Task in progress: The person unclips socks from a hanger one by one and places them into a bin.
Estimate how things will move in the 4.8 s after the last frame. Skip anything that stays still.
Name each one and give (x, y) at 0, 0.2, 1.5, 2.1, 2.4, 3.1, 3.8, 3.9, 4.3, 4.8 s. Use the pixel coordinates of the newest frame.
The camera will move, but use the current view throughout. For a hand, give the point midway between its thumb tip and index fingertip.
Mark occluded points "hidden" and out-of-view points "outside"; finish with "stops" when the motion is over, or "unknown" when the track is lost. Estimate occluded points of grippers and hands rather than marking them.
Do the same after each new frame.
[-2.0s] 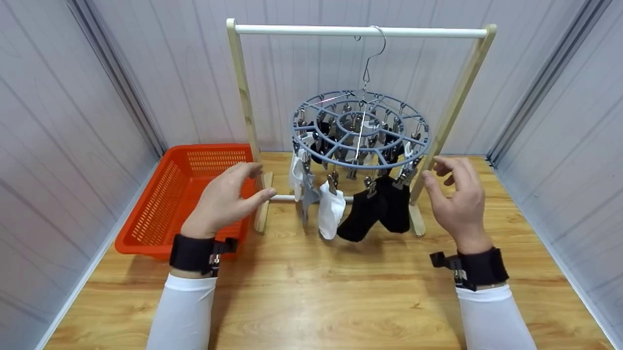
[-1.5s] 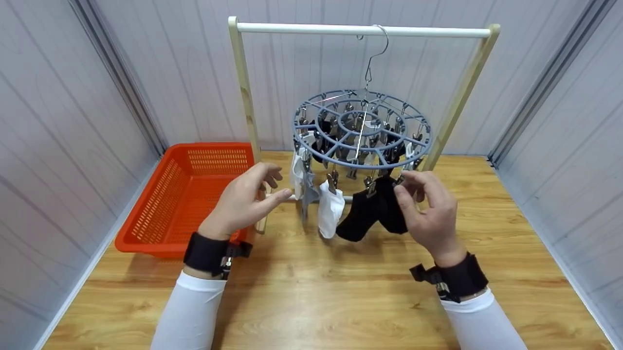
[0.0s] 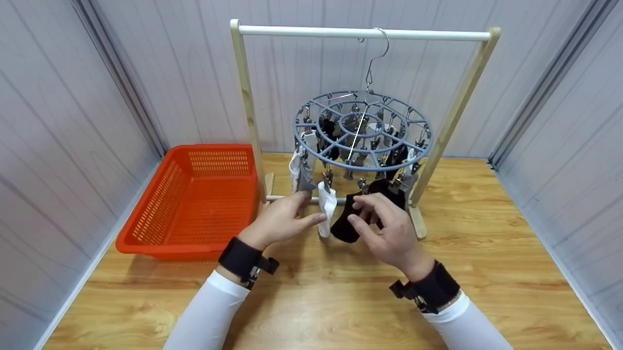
white sock: (327, 207) (324, 205) (324, 220) (325, 224) (325, 224) (327, 227) (327, 219) (327, 219) (321, 222) (307, 223)
left hand: (318, 204) (319, 201) (319, 212) (325, 213) (326, 216) (330, 219) (323, 217) (322, 217) (319, 216) (306, 217)
right hand: (350, 207) (348, 208) (344, 211) (347, 201) (344, 193) (340, 182) (345, 181) stops

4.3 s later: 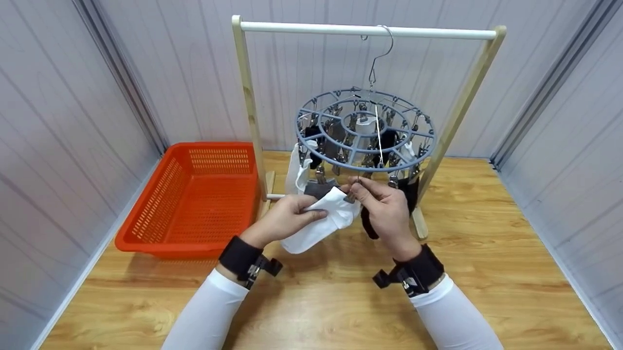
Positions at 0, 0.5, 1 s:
white sock: (322, 221) (308, 222) (294, 222)
left hand: (320, 215) (307, 216) (296, 215)

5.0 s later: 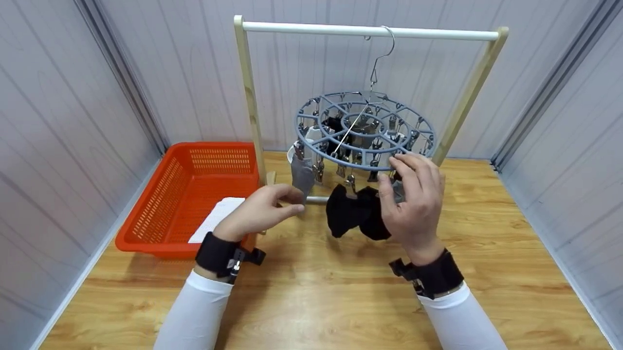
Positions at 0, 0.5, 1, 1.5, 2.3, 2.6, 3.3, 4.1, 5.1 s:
black sock: (343, 211) (343, 211) (341, 212) (340, 219) (335, 226) (335, 228) (340, 222) (334, 224) (320, 234)
left hand: (301, 201) (326, 202) (332, 207) (336, 219) (338, 227) (340, 228) (340, 229) (335, 225) (325, 231)
right hand: (383, 164) (380, 166) (381, 166) (382, 166) (355, 185) (350, 183) (351, 178) (354, 183) (356, 180)

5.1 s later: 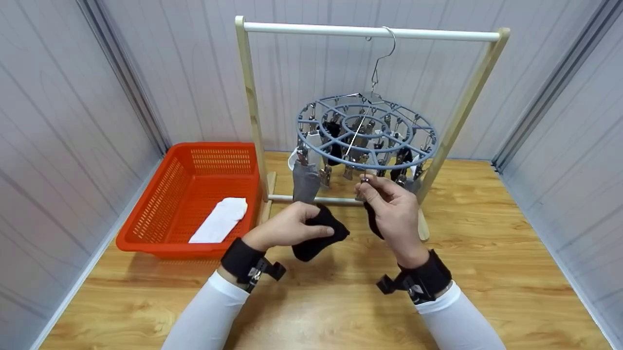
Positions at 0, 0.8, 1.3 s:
black sock: (320, 234) (313, 231) (298, 217)
left hand: (326, 231) (318, 226) (305, 212)
right hand: (357, 180) (374, 174) (391, 168)

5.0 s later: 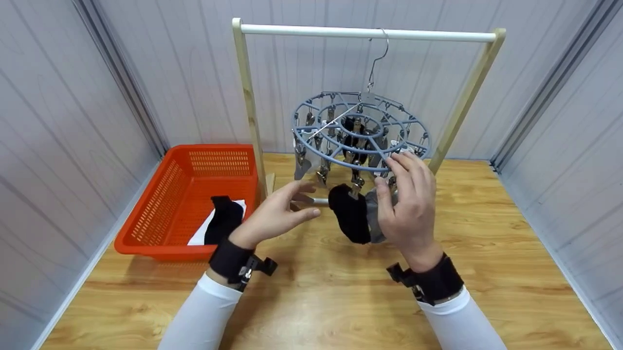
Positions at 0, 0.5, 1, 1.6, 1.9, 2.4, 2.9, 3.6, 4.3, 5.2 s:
black sock: (350, 214) (338, 210) (341, 214) (334, 218) (334, 219) (336, 221) (338, 226) stops
left hand: (315, 197) (328, 199) (331, 201) (333, 210) (334, 213) (336, 215) (338, 221) stops
right hand: (381, 166) (375, 169) (375, 170) (374, 172) (367, 179) (351, 186) stops

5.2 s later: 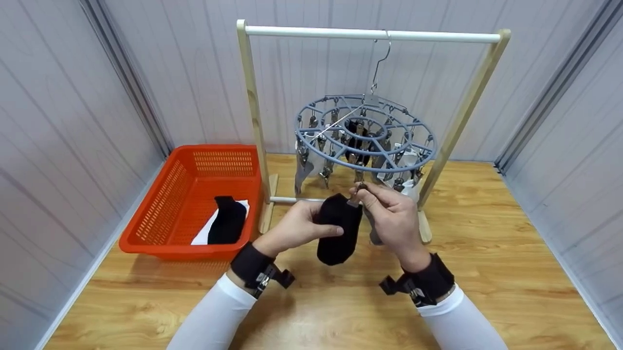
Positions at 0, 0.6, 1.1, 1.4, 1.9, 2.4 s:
black sock: (339, 229) (331, 227) (327, 224) (323, 220) (312, 214) (299, 205)
left hand: (339, 225) (333, 222) (328, 219) (323, 215) (311, 210) (299, 200)
right hand: (355, 186) (358, 184) (360, 183) (375, 179) (397, 164) (396, 160)

